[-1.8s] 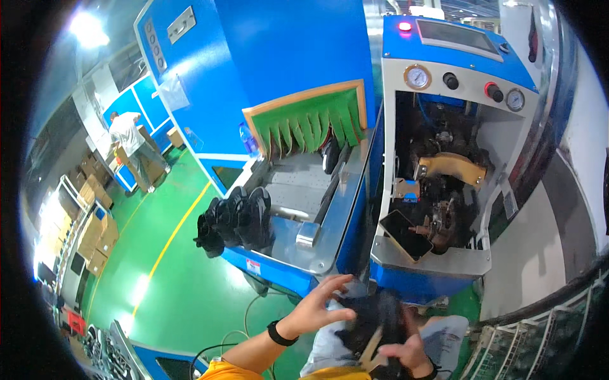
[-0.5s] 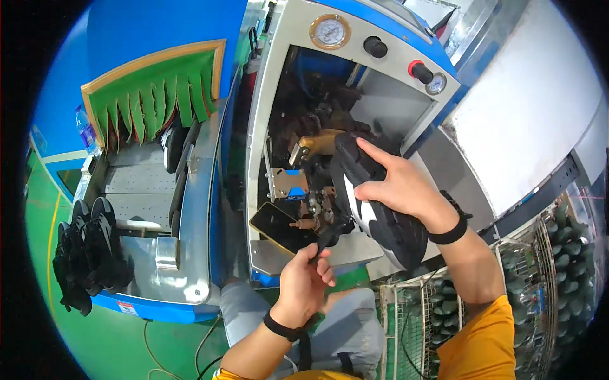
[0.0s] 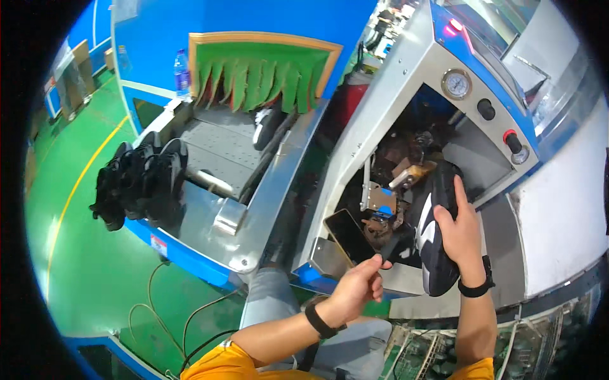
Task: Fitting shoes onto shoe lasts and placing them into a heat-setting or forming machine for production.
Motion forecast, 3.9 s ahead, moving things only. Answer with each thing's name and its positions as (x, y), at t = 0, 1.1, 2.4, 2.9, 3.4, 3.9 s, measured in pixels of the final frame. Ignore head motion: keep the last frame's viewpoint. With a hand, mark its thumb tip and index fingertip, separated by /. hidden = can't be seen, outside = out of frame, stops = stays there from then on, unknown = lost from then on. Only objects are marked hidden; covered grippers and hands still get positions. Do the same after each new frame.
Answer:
black sneaker with white stripes: (436, 228) (347, 359) (249, 305) (193, 190) hidden hidden
black sneaker with white stripes: (167, 185) (167, 185) (167, 185) (162, 174) hidden hidden
left hand: (378, 257)/(389, 269) (343, 341)/(338, 349) (196, 324)/(187, 302) (186, 220)/(171, 210) unknown
right hand: (440, 210)/(458, 177) (459, 253)/(440, 240) outside (384, 339)/(384, 329) (330, 326)/(329, 313) (330, 326)/(327, 313)

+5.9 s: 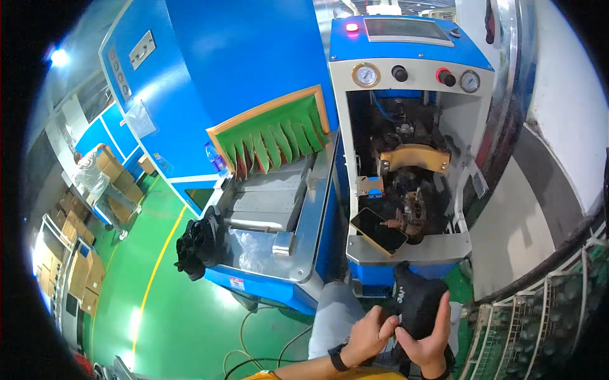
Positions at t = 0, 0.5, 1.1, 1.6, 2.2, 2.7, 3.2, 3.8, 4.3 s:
black sneaker with white stripes: (417, 306) (426, 302) (456, 198) (449, 190) (447, 206) (416, 324) (394, 331) (410, 328) (292, 301)
green shoe last: hidden (400, 279) (408, 179) (408, 179) (407, 178) (407, 178) (465, 288) outside hidden
left hand: (392, 319)/(384, 316) (377, 301)/(388, 289) (427, 247)/(428, 241) (422, 243)/(429, 239) (432, 281)/(437, 285) (414, 316)/(424, 311) (386, 338)/(389, 330) (402, 341)/(403, 332) (249, 289)/(266, 271)
right hand: (400, 334)/(444, 291) (448, 298)/(441, 265) (445, 180)/(454, 146) (423, 173)/(433, 139) (443, 221)/(458, 170) (461, 268)/(468, 237) (457, 329)/(480, 294) unknown

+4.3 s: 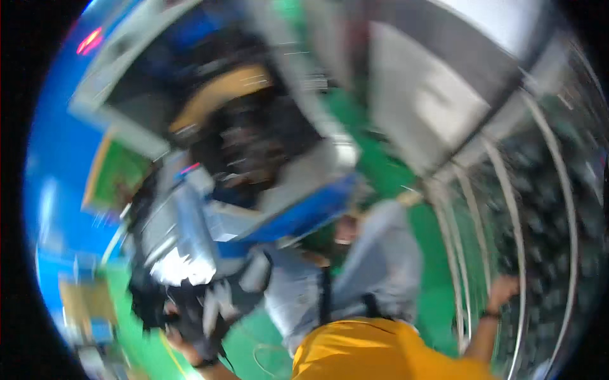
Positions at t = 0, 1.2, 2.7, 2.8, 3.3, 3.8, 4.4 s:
black sneaker with white stripes: (221, 302) (169, 278) stops
black sneaker: hidden (142, 222) (263, 290) (265, 295) (254, 299) (267, 288) (289, 267)
left hand: (171, 323)/(174, 299) (144, 227)/(137, 223) (236, 289)/(241, 284) (230, 292)/(242, 291) (221, 295)/(233, 294) (160, 266)/(170, 266) (140, 213)/(130, 206)
right hand: (505, 282)/(505, 285) (384, 243)/(382, 234) (269, 317)/(259, 267) (273, 318)/(263, 266) (281, 322)/(255, 276) (289, 304)/(279, 261) (304, 285)/(315, 246)

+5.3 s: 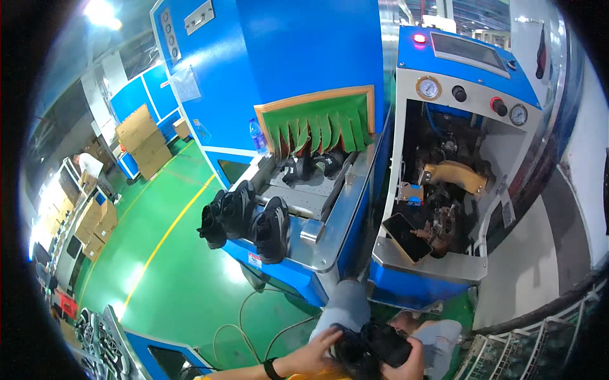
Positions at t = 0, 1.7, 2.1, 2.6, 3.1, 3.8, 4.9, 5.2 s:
black sneaker with white stripes: (299, 168) (299, 168) (299, 168) (304, 165) (304, 167) (406, 354) (464, 212) (468, 214)
right hand: (384, 358)/(407, 337) (391, 332)/(396, 319) (405, 342)/(408, 336) (403, 358)/(411, 351) (384, 304)/(395, 281) (419, 344)/(404, 336) (460, 193)/(471, 166) (465, 197)/(476, 163)

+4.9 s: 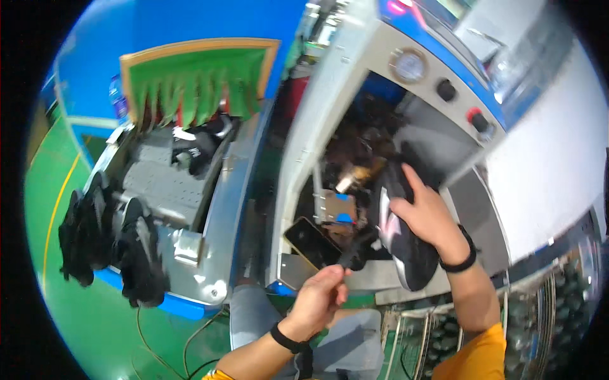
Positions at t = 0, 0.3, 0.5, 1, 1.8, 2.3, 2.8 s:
black sneaker with white stripes: (402, 226) (405, 227) (412, 228) (367, 357) (322, 356) (333, 359) (163, 257)
green shoe last: hidden hidden hidden (405, 246) (397, 367) outside hidden
left hand: (338, 268)/(350, 275) (352, 279)/(362, 284) (364, 307)/(371, 312) (354, 342)/(367, 341) (307, 364)/(309, 355) (323, 376)/(319, 362) (139, 339)/(128, 306)
right hand: (400, 205)/(411, 169) (406, 209)/(423, 170) (419, 219)/(446, 182) outside/(404, 349) outside/(411, 376) outside outside

